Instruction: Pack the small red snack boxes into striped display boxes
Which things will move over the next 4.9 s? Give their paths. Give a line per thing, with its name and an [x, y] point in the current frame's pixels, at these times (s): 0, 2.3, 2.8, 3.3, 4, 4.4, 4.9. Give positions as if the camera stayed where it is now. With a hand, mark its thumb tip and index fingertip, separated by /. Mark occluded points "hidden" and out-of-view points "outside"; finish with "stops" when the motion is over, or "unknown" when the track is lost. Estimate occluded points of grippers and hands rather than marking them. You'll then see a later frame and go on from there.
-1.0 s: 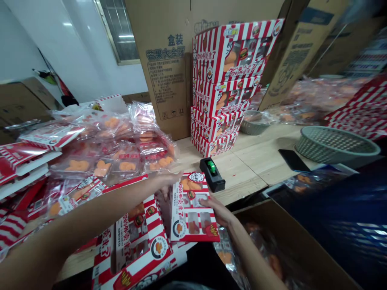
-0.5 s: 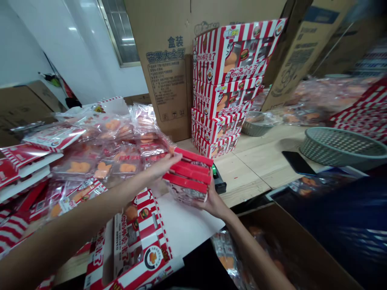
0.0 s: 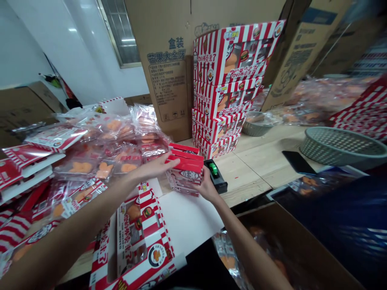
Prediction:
red and white striped display box: [134, 238] [133, 248] [130, 248] [125, 248] [130, 245] [128, 244] [127, 243]
small red snack box: [184, 150] [181, 160] [190, 159] [187, 221] [164, 215] [167, 212] [165, 205]
pair of small red snack boxes: [185, 172] [128, 237] hidden hidden hidden hidden hidden
left hand: [178, 159]/[178, 151] [128, 189]/[133, 177] [130, 244]/[127, 219] [126, 248]/[130, 215] [133, 259]/[130, 218] [139, 242]/[139, 261] [152, 248]/[132, 266]

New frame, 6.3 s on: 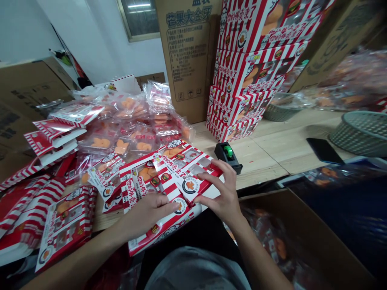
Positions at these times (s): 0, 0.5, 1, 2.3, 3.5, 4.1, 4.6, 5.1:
red and white striped display box: [154, 201] [156, 201] [156, 202] [161, 202] [160, 202] [180, 172] [189, 178] [189, 184]
small red snack box: [187, 170] [189, 175] [185, 178] [164, 189] hidden hidden hidden hidden
left hand: [180, 203]/[165, 219] [181, 203]/[166, 220] [181, 206]/[169, 223] [145, 199]/[147, 203] [155, 234]/[145, 217] [140, 158]/[145, 151] [166, 173]/[169, 168] [160, 159]/[167, 162]
right hand: [193, 198]/[199, 176] [200, 201]/[196, 188] [188, 212]/[189, 186] [178, 175]/[176, 158] [183, 241]/[142, 209] [174, 207]/[183, 174] [203, 171]/[207, 157] [209, 158]/[204, 154]

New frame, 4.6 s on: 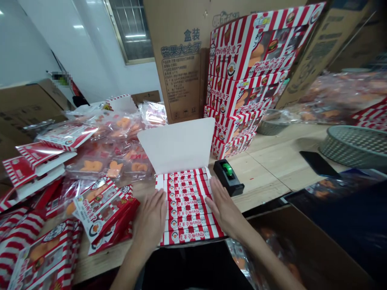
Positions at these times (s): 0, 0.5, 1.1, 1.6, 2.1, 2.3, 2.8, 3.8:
red and white striped display box: [189, 205] [190, 212] [190, 214] [184, 210] [188, 210] [189, 211] [186, 205] [190, 190]
left hand: [164, 202]/[166, 194] [156, 184]/[164, 186] [187, 184]/[191, 182] [160, 241]/[162, 221] [154, 248]/[159, 238] [155, 251]/[159, 246] [175, 234]/[179, 234] [190, 213]/[190, 211]
right hand: [204, 198]/[207, 179] [210, 183]/[203, 176] [227, 236]/[216, 212] [225, 228]/[214, 217] [232, 244]/[220, 234] [237, 247]/[223, 239] [221, 243]/[215, 239] [244, 197]/[240, 202]

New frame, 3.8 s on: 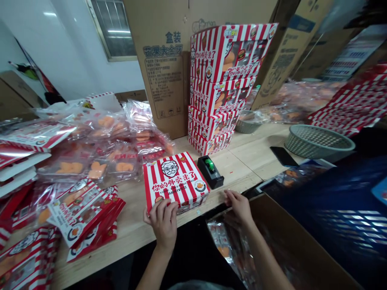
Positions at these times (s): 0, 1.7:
red and white striped display box: [174, 184] [188, 143]
left hand: [174, 205]/[175, 203] [169, 170]/[164, 160]
right hand: [224, 188]/[220, 193] [228, 169]/[254, 146]

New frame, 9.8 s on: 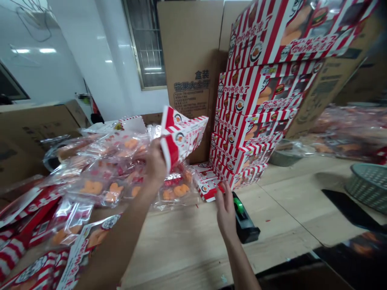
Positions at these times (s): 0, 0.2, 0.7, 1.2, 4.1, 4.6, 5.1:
bunch of flat red striped cartons: [181, 137] [205, 160] [217, 177] stops
bunch of flat red striped cartons: hidden hidden outside outside [209, 169] stops
flat red cartons with barcode: hidden hidden [36, 213] [36, 213] [34, 198] outside [79, 170]
left hand: [161, 144]/[165, 140] [203, 163]/[203, 159] [183, 190]/[189, 184] [41, 200]/[39, 199] [32, 192]/[38, 195] outside [26, 178]/[49, 167]
right hand: [218, 193]/[226, 183] [204, 182]/[219, 166] unknown

